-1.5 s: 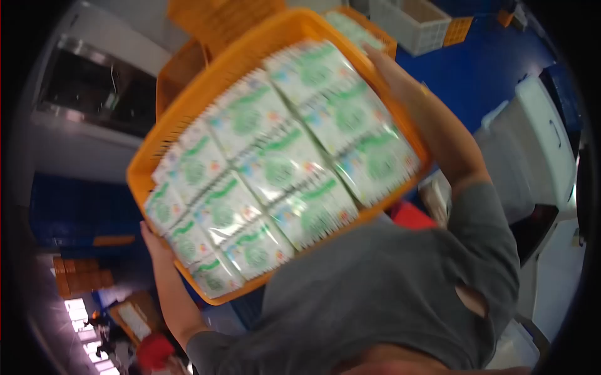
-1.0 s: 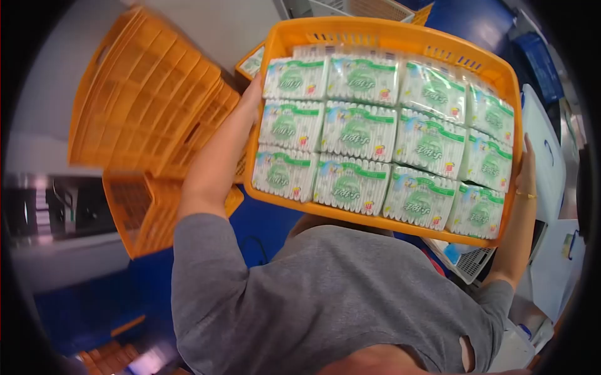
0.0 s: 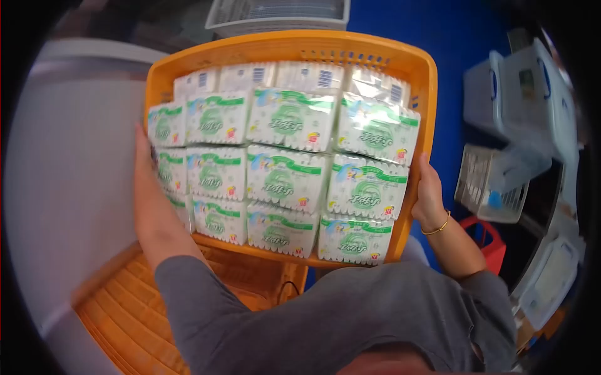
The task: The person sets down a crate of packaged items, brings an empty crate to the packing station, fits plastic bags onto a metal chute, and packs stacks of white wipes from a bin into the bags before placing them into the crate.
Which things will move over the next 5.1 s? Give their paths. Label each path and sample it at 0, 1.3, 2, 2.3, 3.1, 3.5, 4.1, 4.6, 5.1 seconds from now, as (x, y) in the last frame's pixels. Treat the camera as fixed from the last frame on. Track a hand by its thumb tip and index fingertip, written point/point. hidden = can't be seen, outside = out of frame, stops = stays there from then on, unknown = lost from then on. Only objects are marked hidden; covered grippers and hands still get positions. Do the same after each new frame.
orange crate of green-and-white packs: (286, 155) (286, 149) (321, 141) stops
empty blue plastic crate: hidden outside outside outside outside outside outside hidden (549, 243)
left hand: (139, 124)/(160, 124) (153, 206)/(151, 204) (484, 170)/(494, 157) (533, 72)/(540, 64) unknown
right hand: (422, 155)/(405, 153) (390, 156)/(383, 160) (556, 212)/(569, 199) unknown

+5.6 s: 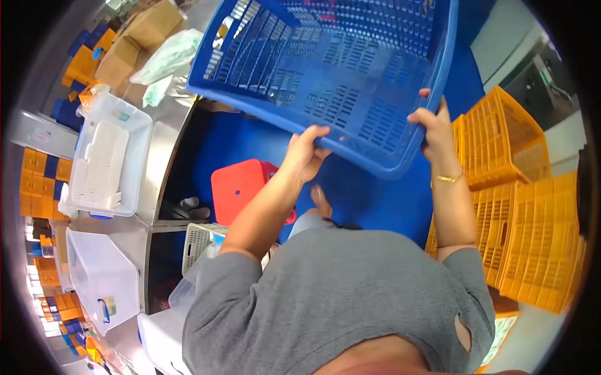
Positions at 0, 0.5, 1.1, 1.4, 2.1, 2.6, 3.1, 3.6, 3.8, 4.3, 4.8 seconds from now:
empty blue plastic crate: (333, 70) (302, 43) (292, 33) stops
clear plastic bag with green print: hidden hidden hidden hidden hidden hidden hidden (163, 74) (164, 76) (161, 64) (176, 73)
left hand: (327, 129)/(329, 123) (292, 48)/(293, 49) (210, 152)/(211, 156) (196, 173)/(198, 177) (235, 206)/(235, 211) (228, 208)/(229, 211) (174, 208)/(177, 209) (165, 95)/(165, 97) (164, 91)/(163, 92) (167, 74)/(165, 77) (180, 87)/(179, 88)
right hand: (415, 115)/(420, 92) (333, 20)/(334, 14) (312, 28)/(325, 11) (231, 44)/(231, 35) (152, 115)/(149, 116) (139, 125)/(137, 126) (157, 94)/(154, 91) (174, 67)/(174, 65) (176, 74)/(176, 73) (167, 70)/(169, 69) (187, 73)/(187, 71)

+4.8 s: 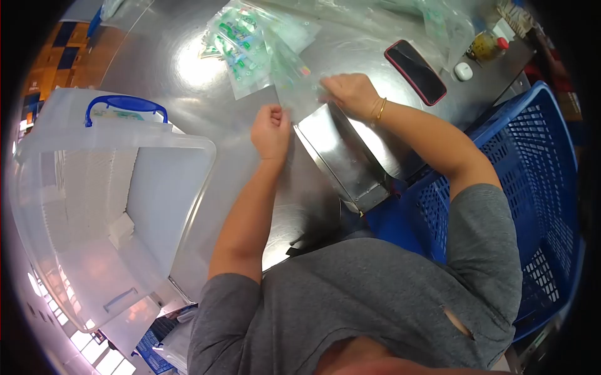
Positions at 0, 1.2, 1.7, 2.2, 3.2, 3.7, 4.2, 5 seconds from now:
clear plastic bag with green print: (293, 77) (334, 108) stops
left hand: (283, 108)/(278, 109) (353, 201)/(323, 158) (334, 234)/(315, 193) (273, 310)/(271, 303) (301, 298)/(304, 294) (310, 305)/(307, 302) (298, 286)/(299, 284) outside
right hand: (323, 87)/(326, 80) (380, 143)/(361, 140) (398, 164)/(392, 140) (317, 308)/(315, 297) (333, 320)/(337, 309) (342, 324)/(349, 315) (383, 303)/(388, 302) (432, 214)/(437, 202)

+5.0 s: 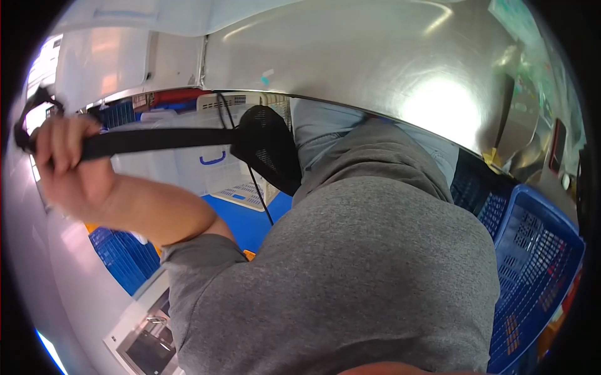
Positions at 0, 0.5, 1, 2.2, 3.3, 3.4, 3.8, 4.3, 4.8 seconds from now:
black mesh pouch with strap: (268, 145) (201, 119) (207, 94) (175, 107) (170, 64) (171, 64) (168, 68) (139, 77) (139, 77)
large clear plastic bin of wipes: (216, 11) (216, 11) (216, 11) (216, 11) (216, 11) (216, 11) (216, 11) hidden outside
right hand: (482, 217)/(487, 214) (499, 166)/(508, 165) (497, 193)/(509, 193) (205, 78)/(195, 97) (182, 37)/(177, 58) (186, 37)/(183, 58) (270, 32)/(270, 35) unknown

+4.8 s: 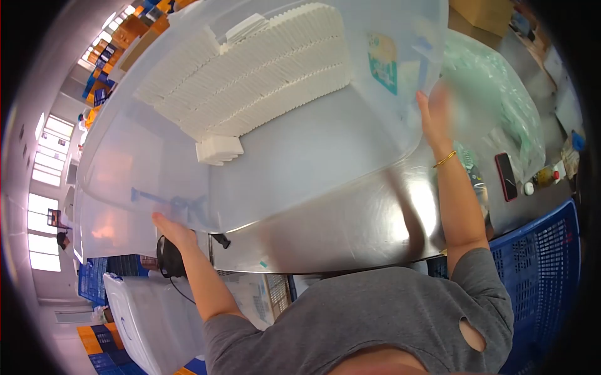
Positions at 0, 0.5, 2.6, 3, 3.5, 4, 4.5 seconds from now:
large clear plastic bin of wipes: (268, 122) (284, 121) stops
left hand: (152, 215)/(155, 207) (170, 213)/(155, 220) unknown

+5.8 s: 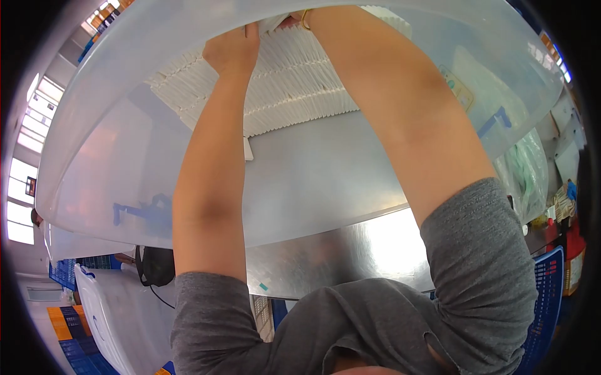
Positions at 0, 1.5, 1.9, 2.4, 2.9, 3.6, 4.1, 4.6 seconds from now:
stack of white wipes: hidden (404, 248) (402, 250) (410, 242) (441, 198) (455, 249) (403, 276) (396, 279)
stack of white wipes: hidden (208, 17) (220, 9) (215, 17) (248, 30) (445, 231) (383, 246) (397, 253)
left hand: (255, 15)/(240, 15) (229, 20)/(179, 33) (242, 12)/(191, 22) (227, 17)/(181, 28) (274, 48)/(219, 45) (439, 265)/(431, 213) (374, 229)/(380, 224) (400, 238)/(396, 233)

